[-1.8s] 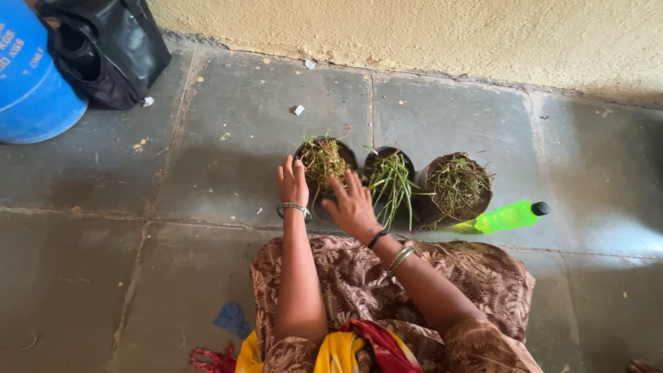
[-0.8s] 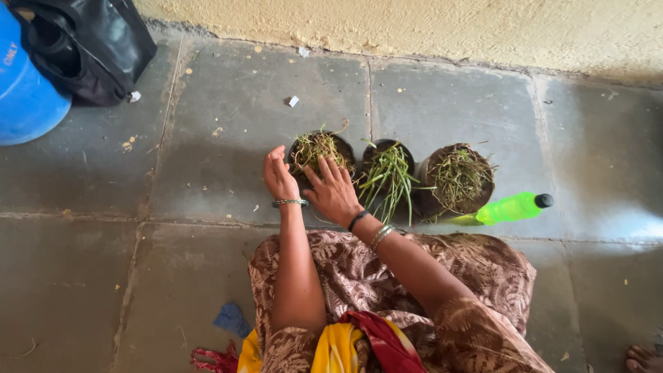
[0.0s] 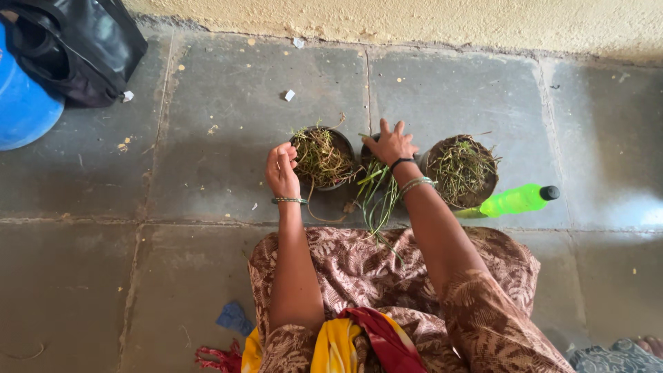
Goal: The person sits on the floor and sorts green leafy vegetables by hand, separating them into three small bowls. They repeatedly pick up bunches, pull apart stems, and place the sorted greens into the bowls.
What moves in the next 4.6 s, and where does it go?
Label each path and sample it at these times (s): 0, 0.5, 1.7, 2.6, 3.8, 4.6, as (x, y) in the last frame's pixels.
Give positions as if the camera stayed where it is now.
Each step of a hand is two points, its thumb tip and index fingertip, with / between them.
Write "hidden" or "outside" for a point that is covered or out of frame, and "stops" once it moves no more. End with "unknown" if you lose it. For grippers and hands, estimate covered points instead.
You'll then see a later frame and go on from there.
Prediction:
bunch of long green leaves: (379, 182) (385, 177) (389, 173) (382, 174) (387, 183) (390, 170)
left hand: (280, 150)/(288, 145) (306, 155)/(304, 149) (390, 203)/(387, 193) (398, 209)/(385, 190) (392, 210)/(388, 208) (388, 205)/(385, 197)
right hand: (362, 141)/(382, 122) (388, 186)/(389, 145) (406, 198)/(410, 195) (383, 176)/(392, 137) (377, 137)/(394, 114) (400, 167)/(403, 147)

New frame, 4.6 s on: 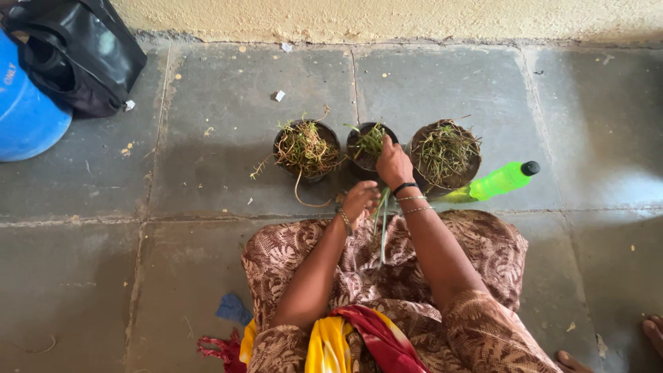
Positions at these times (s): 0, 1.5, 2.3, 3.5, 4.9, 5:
left hand: (376, 190)/(374, 184) (402, 134)/(374, 105) (358, 173)/(374, 136) (367, 172)/(372, 177) (374, 191)/(371, 181) (363, 181)/(364, 178)
right hand: (384, 153)/(386, 134) (465, 130)/(462, 124) (432, 146)/(431, 138) (362, 218)/(364, 222) (376, 156)/(380, 132) (380, 162)/(384, 149)

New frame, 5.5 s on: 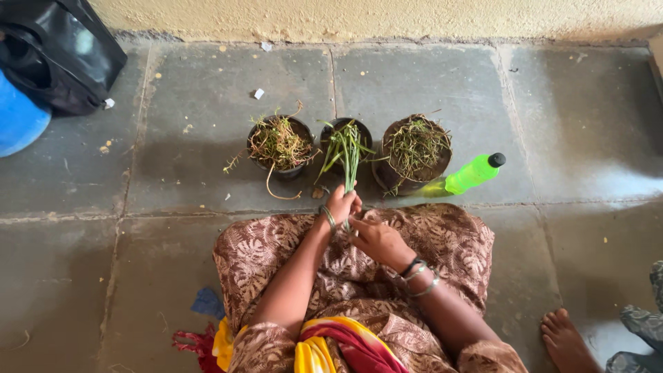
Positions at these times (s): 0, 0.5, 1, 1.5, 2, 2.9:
bunch of long green leaves: (347, 155) (359, 162) stops
left hand: (353, 191)/(354, 184) (327, 232)/(319, 226) (346, 239)/(344, 235) (354, 236)/(352, 229) (352, 239)/(355, 232) (369, 224)/(348, 211)
right hand: (351, 238)/(350, 221) (377, 221)/(380, 210) (375, 237)/(382, 232) (407, 244)/(411, 231) (370, 238)/(381, 230) (413, 198)/(423, 198)

